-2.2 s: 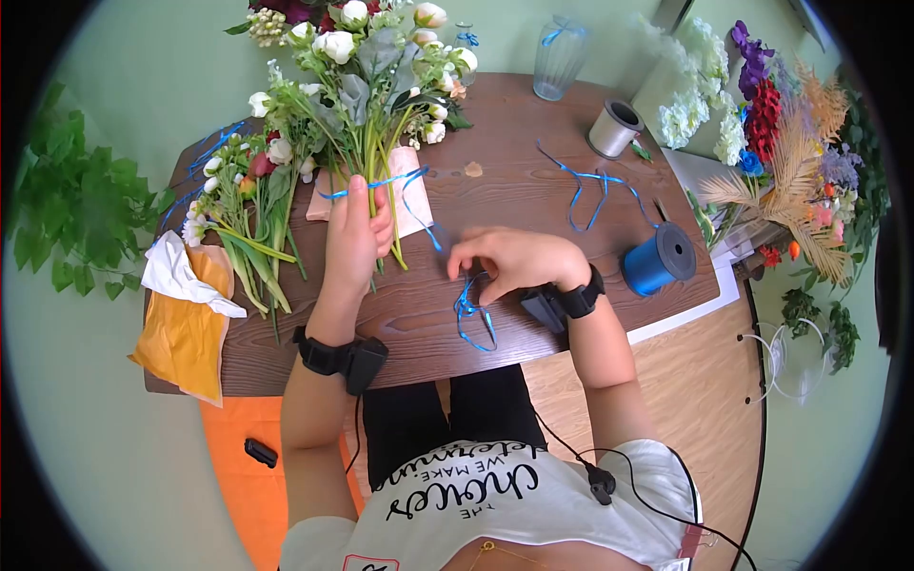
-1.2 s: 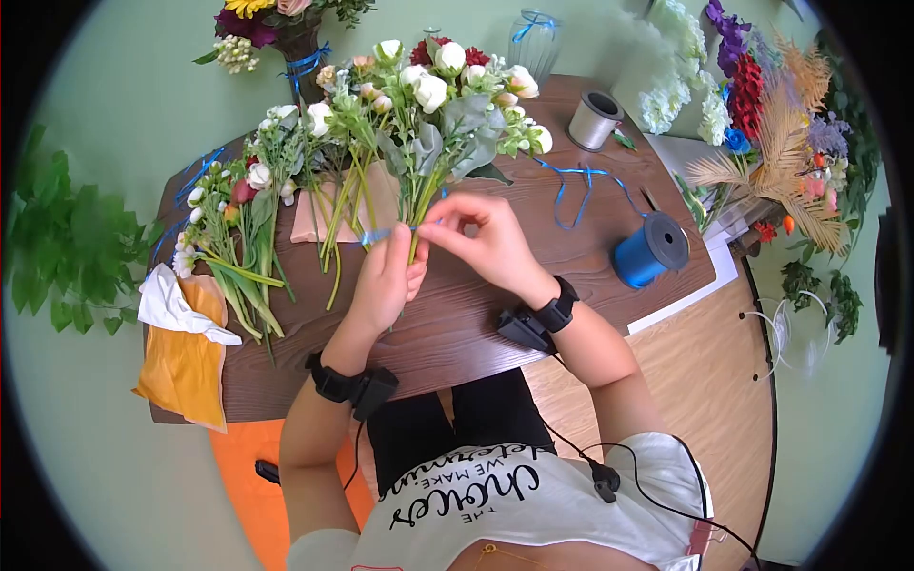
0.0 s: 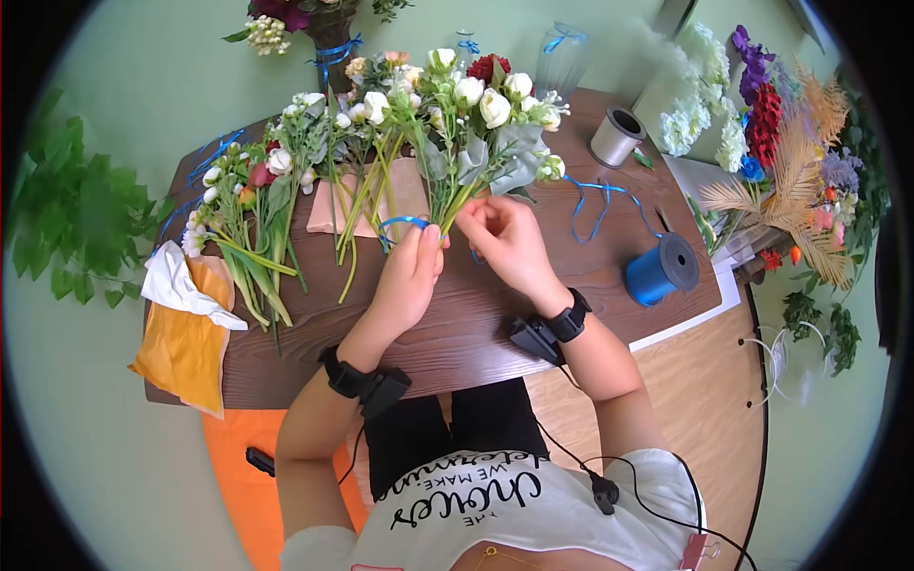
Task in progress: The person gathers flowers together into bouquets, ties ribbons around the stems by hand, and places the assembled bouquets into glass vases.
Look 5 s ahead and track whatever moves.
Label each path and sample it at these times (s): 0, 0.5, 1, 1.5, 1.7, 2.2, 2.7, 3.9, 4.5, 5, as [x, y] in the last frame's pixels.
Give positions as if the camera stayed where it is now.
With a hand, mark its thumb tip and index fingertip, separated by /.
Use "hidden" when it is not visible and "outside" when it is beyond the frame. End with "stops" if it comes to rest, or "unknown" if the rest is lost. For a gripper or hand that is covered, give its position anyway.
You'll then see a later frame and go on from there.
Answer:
bouquet of white and red flowers: [478, 143] [523, 158] [648, 152] [554, 142] [538, 142] [533, 137] [541, 133] [552, 133] [535, 141] [532, 143]
blue ribbon piece: [407, 221] [432, 232] [465, 239] [316, 175] [324, 228] [303, 263] [303, 263] [303, 263] [311, 276] hidden
folded pink paper: [368, 200] [368, 200] [368, 200] [368, 200] [368, 200] [391, 208] [406, 184] [367, 214] [400, 205] [400, 205]
left hand: [434, 228]/[446, 248] [450, 240]/[456, 268] [429, 241]/[429, 249] [277, 181]/[290, 206] [294, 178]/[289, 210] [418, 183]/[394, 170] [414, 122]/[408, 132] [448, 165]/[426, 143] [306, 249]/[288, 252] [295, 187]/[290, 190]
right hand: [458, 219]/[464, 228] [456, 213]/[445, 233] [584, 152]/[568, 165] [508, 175]/[490, 210] [496, 182]/[482, 213] [494, 182]/[481, 207] [497, 178]/[483, 202] [510, 170]/[497, 192] [502, 176]/[491, 200] [494, 187]/[478, 216]

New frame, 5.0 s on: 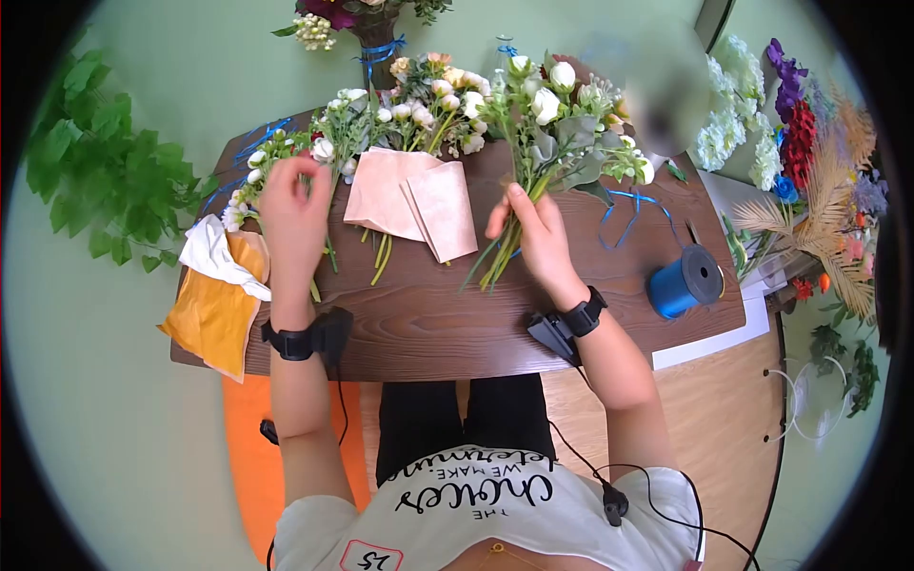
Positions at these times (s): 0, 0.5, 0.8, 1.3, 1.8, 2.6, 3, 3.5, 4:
bouquet of white and red flowers: [554, 146] [521, 146] [522, 147] [514, 143] [491, 122] [466, 121] [398, 108] [384, 104] [436, 111]
blue ribbon piece: hidden hidden hidden [394, 276] [388, 275] [468, 219] [487, 192] [505, 221] [503, 216]
left hand: [330, 173]/[326, 175] [473, 220]/[472, 218] [479, 224]/[478, 222] [488, 235]/[497, 252] [463, 216]/[479, 233] [456, 207]/[468, 214] [410, 186]/[425, 197] [405, 180]/[418, 196] [439, 192]/[444, 217]
right hand: [516, 185]/[500, 213] [492, 203]/[474, 214] [497, 202]/[491, 221] [488, 207]/[460, 199] [470, 225]/[473, 212] [466, 229]/[469, 229] [530, 185]/[526, 191] [535, 192]/[539, 164] [539, 205]/[514, 177]

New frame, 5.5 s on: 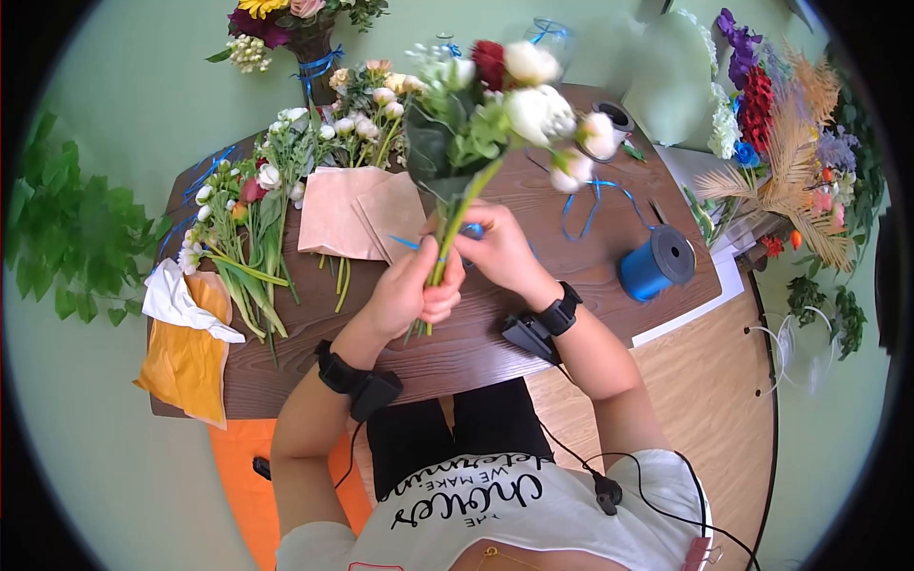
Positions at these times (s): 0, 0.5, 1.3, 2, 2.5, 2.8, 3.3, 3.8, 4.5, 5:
bouquet of white and red flowers: [483, 136] [450, 141] [489, 150] [408, 123] [482, 146] [455, 144] [467, 147] [456, 125] [484, 159] [417, 132]
blue ribbon piece: [450, 234] [394, 230] [419, 240] [430, 210] [418, 236] [403, 225] [443, 212] [421, 238] [414, 252] [403, 223]
left hand: [425, 230]/[440, 278] [422, 232]/[430, 255] [438, 241]/[445, 256] [382, 203]/[396, 242] [429, 231]/[445, 259] [419, 230]/[421, 236] [424, 227]/[441, 254] [405, 219]/[430, 251] [431, 240]/[432, 234] [389, 207]/[417, 233]
right hand: [439, 239]/[431, 228] [449, 226]/[439, 210] [437, 236]/[436, 234] [473, 193]/[468, 203] [461, 195]/[445, 200] [431, 237]/[426, 221] [441, 226]/[430, 222] [442, 218]/[435, 230] [434, 237]/[428, 218] [432, 235]/[433, 233]

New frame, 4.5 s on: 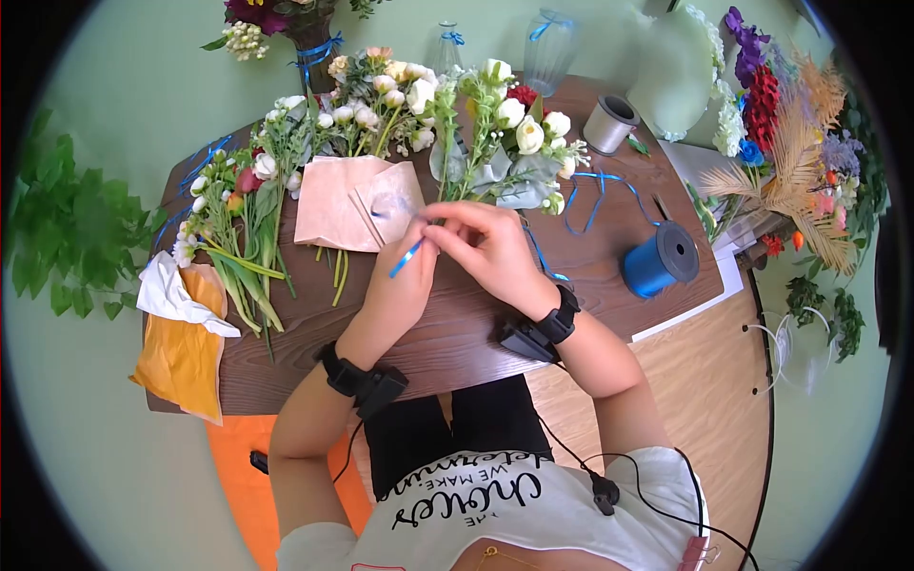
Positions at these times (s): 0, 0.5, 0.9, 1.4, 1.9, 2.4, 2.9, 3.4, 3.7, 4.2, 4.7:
bouquet of white and red flowers: [488, 150] [418, 121] [450, 118] [456, 148] [471, 172] stops
blue ribbon piece: [414, 246] [403, 215] [415, 224] [425, 232] [431, 230] [431, 228] [440, 239] [443, 254] [447, 252] [446, 257] [434, 255]
left hand: [432, 233]/[433, 227] [388, 198]/[417, 226] [402, 211]/[432, 244] [417, 217]/[445, 236] [438, 243]/[440, 254] [428, 229]/[436, 230] [443, 245]/[451, 253] [442, 251]/[444, 247] [445, 254]/[447, 249] [444, 254]/[445, 249] [432, 244]/[437, 241]
right hand: [435, 231]/[429, 210] [433, 228]/[434, 226] [445, 214]/[440, 218] [445, 236]/[459, 236] [439, 229]/[433, 224] [441, 221]/[436, 217] [440, 225]/[439, 226] [459, 245]/[455, 237] [460, 249]/[453, 241] [462, 242]/[457, 238] [451, 243]/[440, 239]

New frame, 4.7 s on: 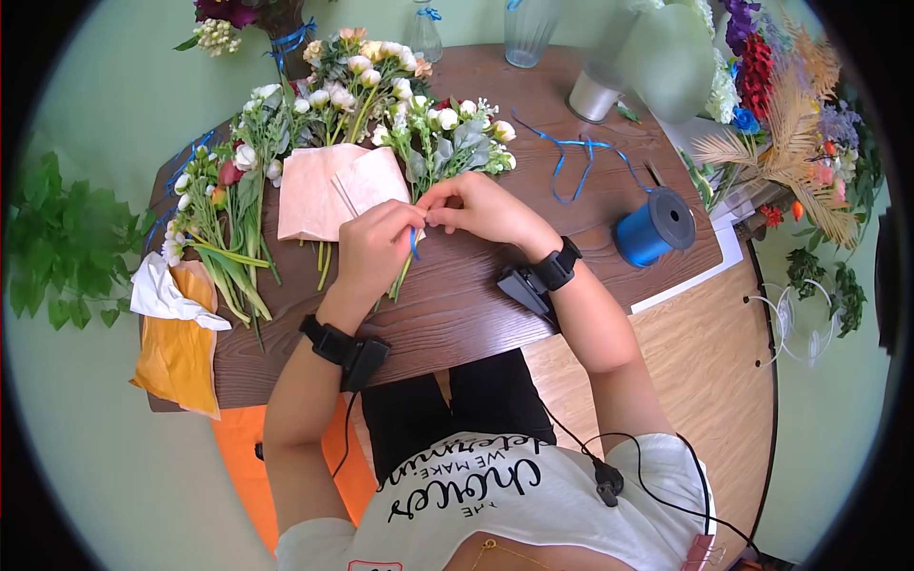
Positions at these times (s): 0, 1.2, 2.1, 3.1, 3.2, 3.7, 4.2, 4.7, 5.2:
blue ribbon piece: [416, 233] [421, 215] [424, 219] [412, 220] [402, 213] [406, 215] [417, 208] [421, 217] [415, 224]
left hand: [412, 222]/[416, 218] [417, 218]/[413, 212] [416, 221]/[413, 216] [388, 216]/[375, 216] [388, 205]/[378, 211] [388, 190]/[385, 206] [411, 223]/[408, 213] [415, 220]/[416, 223] [410, 222]/[406, 223]
right hand: [432, 220]/[421, 216] [436, 216]/[427, 210] [434, 203]/[434, 192] [457, 224]/[461, 219] [445, 218]/[453, 215] [423, 196]/[426, 206] [421, 220]/[423, 218] [427, 219]/[420, 188] [436, 237]/[443, 206]

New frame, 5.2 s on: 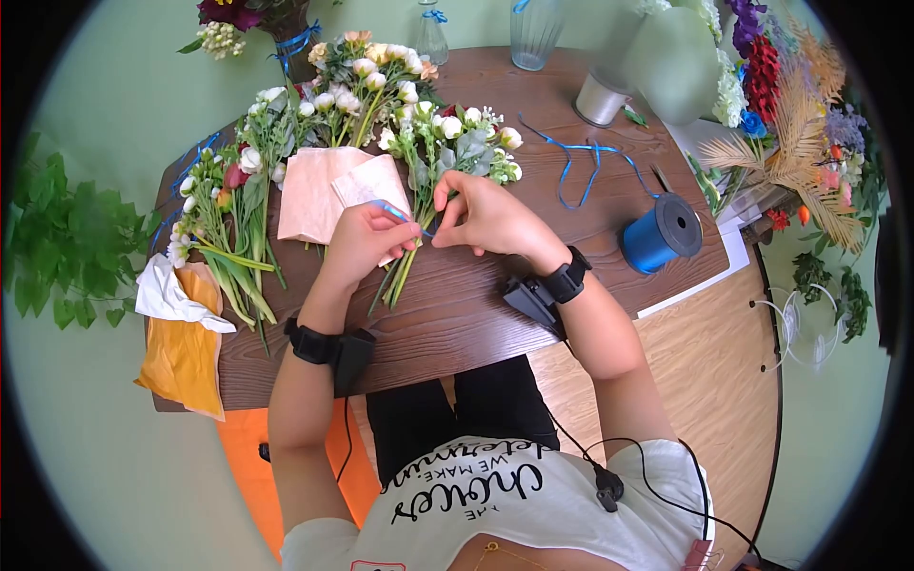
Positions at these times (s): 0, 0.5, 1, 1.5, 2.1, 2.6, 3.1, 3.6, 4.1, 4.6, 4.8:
right hand: [441, 243]/[448, 211] [444, 244]/[449, 216] [444, 246]/[449, 220] [444, 251]/[448, 228] [429, 225]/[437, 221] [433, 229]/[428, 224] stops

